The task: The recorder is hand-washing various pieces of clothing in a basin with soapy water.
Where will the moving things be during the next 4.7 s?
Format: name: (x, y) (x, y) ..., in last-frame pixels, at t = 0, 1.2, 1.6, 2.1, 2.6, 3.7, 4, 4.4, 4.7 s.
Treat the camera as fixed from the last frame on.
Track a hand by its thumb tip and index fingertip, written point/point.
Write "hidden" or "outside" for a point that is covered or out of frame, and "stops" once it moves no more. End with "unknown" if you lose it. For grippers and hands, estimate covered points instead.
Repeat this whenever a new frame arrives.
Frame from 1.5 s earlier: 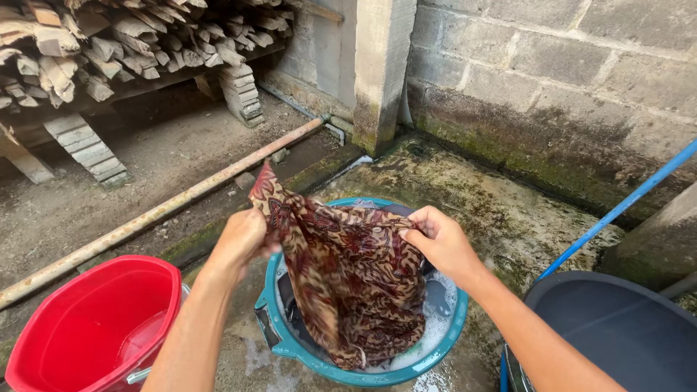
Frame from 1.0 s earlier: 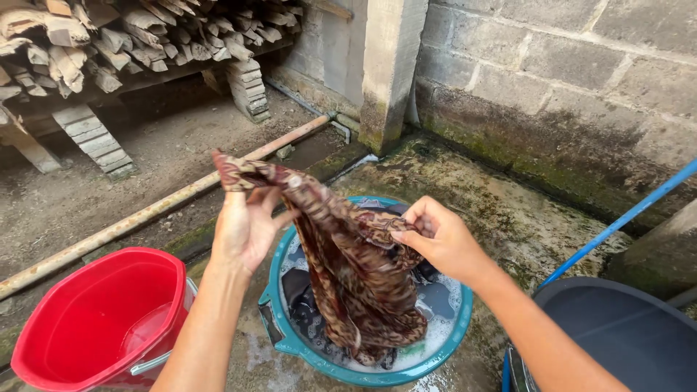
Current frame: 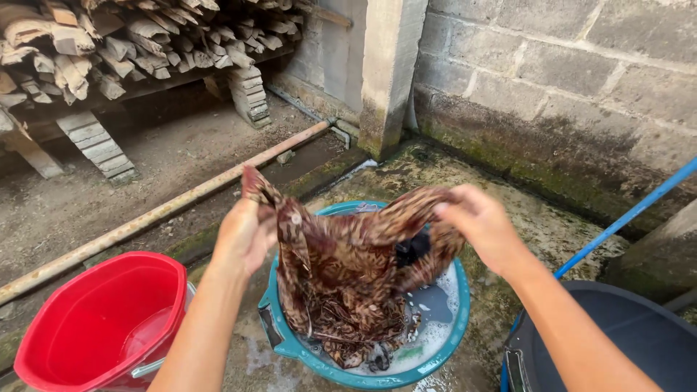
brown and maroon batik garment: (346, 267) (374, 286) (386, 288) (375, 311) (368, 323) (359, 323) (356, 323) (356, 321) (348, 318)
scrub brush with white bristles: hidden hidden hidden hidden (423, 289) (411, 289) (377, 293) (403, 283) (382, 293)
left hand: (256, 185)/(272, 189) (324, 276)/(332, 264) (362, 270)/(357, 267) (337, 298)/(335, 301) (353, 304)/(332, 299) (339, 320)/(333, 325) (339, 318)/(336, 328) (341, 315)/(330, 317) (342, 340)/(325, 316)
right hand: (434, 209)/(433, 205) (442, 215)/(443, 217) (442, 205)/(441, 207) (442, 261)/(442, 272) (419, 293)/(425, 280) (413, 300)/(418, 293) (375, 299)/(373, 289) (394, 287)/(405, 280) (383, 282)/(387, 284)

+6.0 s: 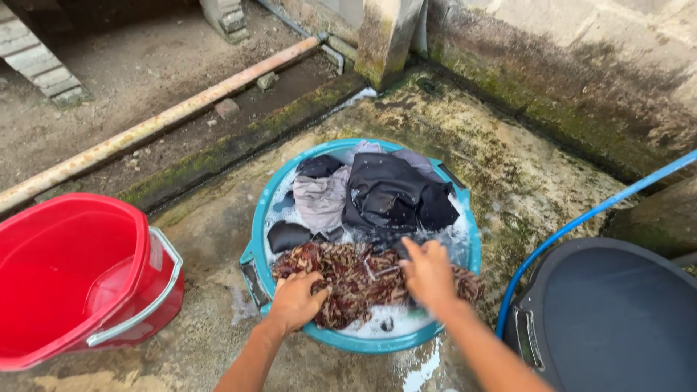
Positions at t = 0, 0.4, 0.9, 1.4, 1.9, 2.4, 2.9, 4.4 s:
brown and maroon batik garment: (357, 281) (358, 276) (347, 280) (362, 268) (360, 272) (362, 274) (362, 277) (384, 220)
scrub brush with white bristles: (405, 252) (411, 242) (356, 265) (341, 280) (392, 252) (406, 248) (388, 271) (551, 116)
left hand: (328, 291)/(321, 282) (326, 291)/(321, 280) (327, 292)/(323, 280) (325, 295)/(320, 283) (324, 291)/(321, 278) (333, 293)/(322, 284) (352, 309)/(360, 301) (307, 152)/(313, 159)
right hand: (396, 264)/(395, 243) (400, 244)/(395, 253) (361, 273)/(355, 252) (346, 294)/(334, 272) (404, 264)/(387, 246) (401, 257)/(400, 232) (386, 263)/(385, 250) (570, 100)/(540, 97)

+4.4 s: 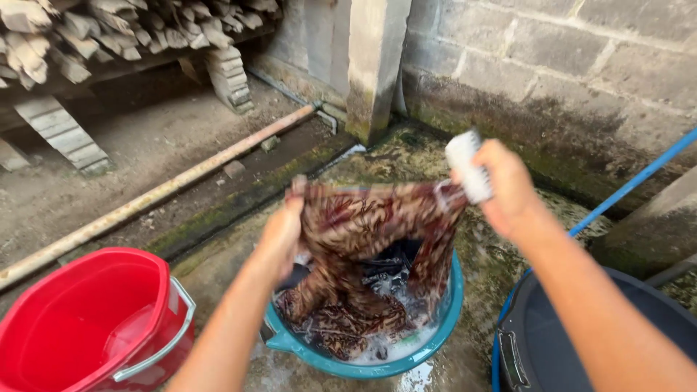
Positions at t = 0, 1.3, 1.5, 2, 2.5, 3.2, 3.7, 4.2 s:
brown and maroon batik garment: (359, 250) (361, 302) (359, 301) (365, 306) (348, 310) (343, 312) (344, 315) (359, 306)
scrub brush with white bristles: (469, 167) (389, 272) (380, 289) (369, 290) (357, 291) (376, 300) (360, 298) (317, 328)
left hand: (298, 201)/(303, 207) (349, 296)/(347, 295) (338, 295)/(330, 290) (349, 302)/(338, 296) (322, 302)/(330, 299) (299, 319)/(298, 318) (303, 324)/(305, 322) (299, 325)/(304, 318)
right hand: (477, 156)/(461, 154) (388, 279)/(395, 255) (380, 302)/(385, 276) (387, 312)/(384, 304) (357, 288)/(357, 271) (370, 312)/(358, 298) (359, 306)/(356, 288) (322, 344)/(310, 324)

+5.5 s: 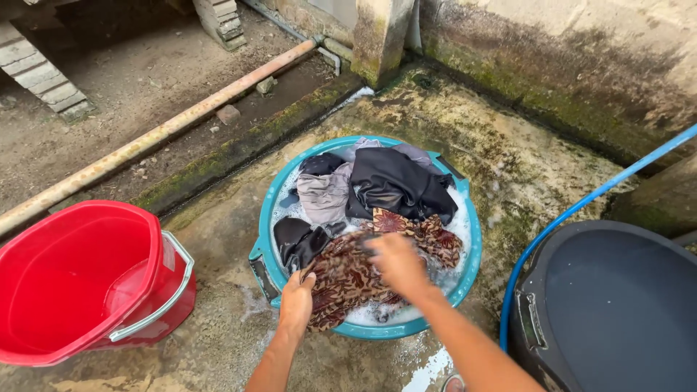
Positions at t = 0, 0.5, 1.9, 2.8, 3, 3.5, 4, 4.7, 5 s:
brown and maroon batik garment: (359, 270) (364, 270) (377, 255) (357, 271) (361, 267) (383, 246) (365, 235) (373, 248) (358, 252)
scrub brush with white bristles: (370, 249) (405, 247) (324, 267) (386, 263) (406, 251) (433, 233) (433, 214) (414, 202) (406, 227)
left hand: (310, 274)/(316, 271) (308, 272)/(312, 272) (307, 272)/(314, 272) (307, 271)/(310, 269) (313, 265)/(318, 262) (379, 177)/(393, 165) (347, 137)/(361, 139) (359, 188)/(357, 189) (338, 181)/(330, 184)
right hand: (376, 257)/(368, 245) (404, 262)/(403, 250) (341, 275)/(335, 258) (394, 274)/(386, 261) (408, 261)/(406, 241) (436, 224)/(422, 216) (420, 204)/(415, 189) (407, 219)/(400, 199) (399, 250)/(389, 228)

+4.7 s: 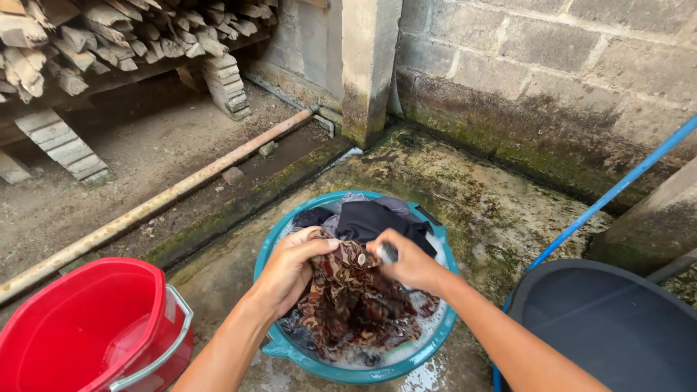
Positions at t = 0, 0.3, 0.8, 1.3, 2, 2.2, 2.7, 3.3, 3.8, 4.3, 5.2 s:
brown and maroon batik garment: (351, 296) (338, 300) (333, 310) (340, 285) (340, 315) (337, 312) (337, 307) (334, 310) (330, 305) (331, 309) (327, 292)
scrub brush with white bristles: (388, 254) (381, 276) (372, 268) (388, 221) (395, 247) (374, 276) (386, 249) (374, 263) (396, 265) (391, 279) (390, 250)
left hand: (333, 244)/(332, 246) (317, 240)/(310, 242) (311, 238)/(308, 248) (302, 213)/(292, 231) (337, 275)/(346, 265) (331, 274)/(343, 266) (357, 281)/(344, 253) (338, 266)/(332, 254) (325, 264)/(322, 245) (340, 253)/(340, 251) (341, 211)/(343, 216)
right hand: (383, 269)/(375, 252) (376, 297)/(367, 278) (364, 288)/(358, 269) (367, 221)/(374, 201) (374, 249)/(367, 225) (363, 290)/(345, 265) (371, 253)/(373, 247) (364, 278)/(359, 261) (365, 268)/(367, 265) (358, 273)/(357, 274) (360, 252)/(374, 243)

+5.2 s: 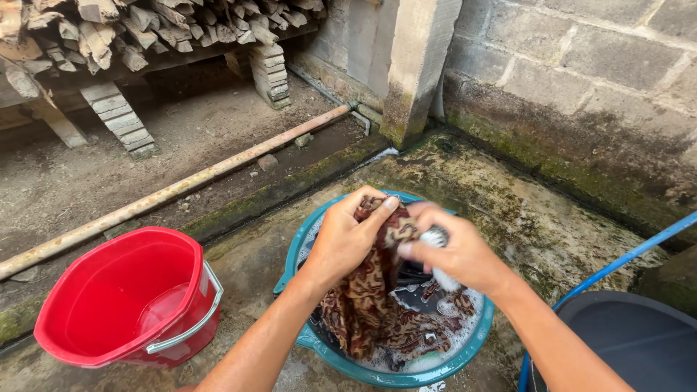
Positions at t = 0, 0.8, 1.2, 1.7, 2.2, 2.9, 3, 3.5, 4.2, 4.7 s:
brown and maroon batik garment: (368, 285) (361, 283) (364, 255) (394, 294) (398, 323) (398, 314) (392, 316) (398, 302) (369, 294) (398, 198)
scrub brush with white bristles: (438, 253) (433, 276) (472, 232) (510, 268) (434, 301) (428, 268) (427, 263) (422, 238) hidden hidden
left hand: (393, 206)/(392, 211) (365, 204)/(367, 212) (321, 169)/(330, 180) (366, 250)/(356, 253) (383, 309)/(371, 304) (370, 326)/(372, 320) (371, 323)/(369, 319) (388, 293)/(385, 290) (360, 245)/(361, 239) (361, 80)/(358, 82)
right hand: (406, 250)/(420, 243) (397, 282)/(394, 263) (444, 214)/(444, 208) (465, 263)/(478, 264) (425, 306)/(434, 286) (418, 290)/(421, 283) (414, 281)/(410, 293) (411, 230)/(417, 227) (401, 297)/(392, 279) (489, 125)/(506, 126)

